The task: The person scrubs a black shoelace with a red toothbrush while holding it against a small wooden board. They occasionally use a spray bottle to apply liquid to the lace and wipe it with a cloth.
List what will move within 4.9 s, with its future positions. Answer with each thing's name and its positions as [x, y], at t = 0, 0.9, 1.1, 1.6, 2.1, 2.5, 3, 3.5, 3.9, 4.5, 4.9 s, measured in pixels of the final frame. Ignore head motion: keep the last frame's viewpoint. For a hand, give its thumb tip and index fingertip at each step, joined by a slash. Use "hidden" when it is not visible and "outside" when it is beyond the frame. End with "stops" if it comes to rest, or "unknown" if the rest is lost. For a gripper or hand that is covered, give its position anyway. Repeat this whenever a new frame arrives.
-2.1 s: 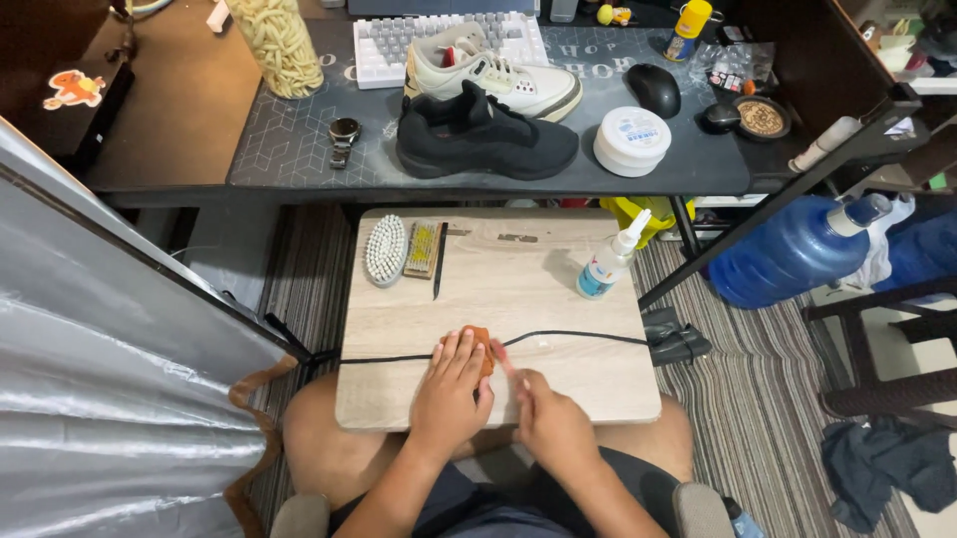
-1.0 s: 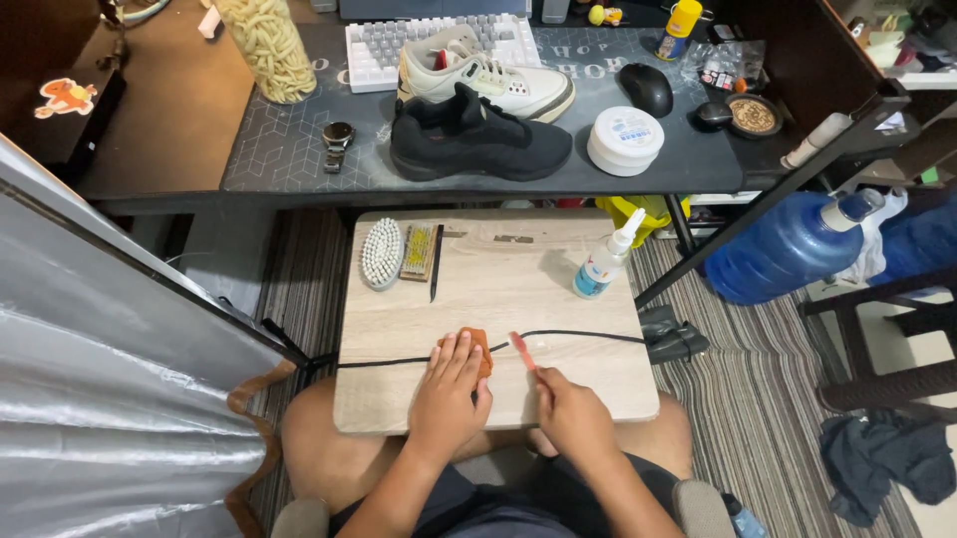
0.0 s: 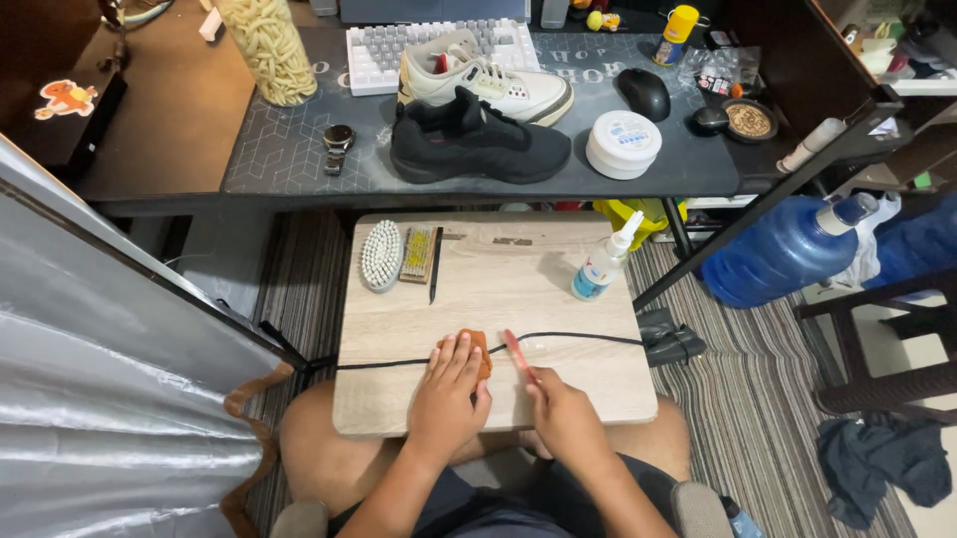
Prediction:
red toothbrush: [519, 357] [512, 361] [509, 365] [529, 359] [538, 356] [514, 363] [518, 361] [537, 353] [517, 361] [507, 365] [540, 351]
right hand: [534, 391]/[532, 375] [533, 395]/[521, 370] [528, 397]/[519, 384] [547, 390]/[539, 376] [556, 383]/[549, 371] [534, 393]/[529, 381] [537, 393]/[532, 380] [553, 382]/[551, 371] [535, 390]/[531, 382] [525, 394]/[521, 382] [554, 380]/[552, 367]

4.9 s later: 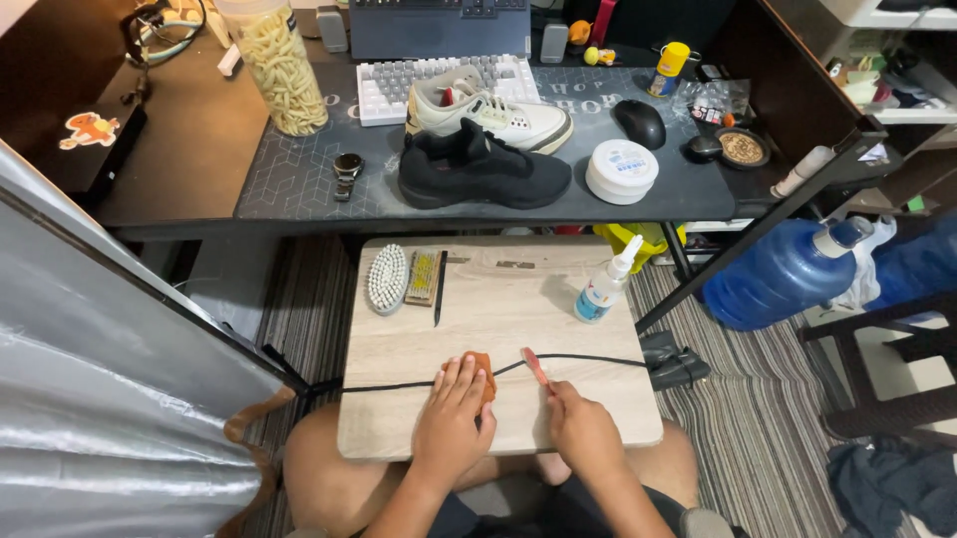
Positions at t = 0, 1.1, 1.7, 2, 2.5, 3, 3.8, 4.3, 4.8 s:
red toothbrush: [540, 374] [509, 392] [528, 380] [517, 386] [517, 383] [544, 371] [532, 382] [539, 379] [513, 382]
right hand: [554, 403]/[552, 390] [525, 420]/[520, 411] [543, 411]/[539, 401] [534, 417]/[532, 406] [533, 416]/[529, 409] [560, 399]/[559, 391] [548, 412]/[546, 401] [553, 407]/[553, 401] [530, 411]/[529, 403]

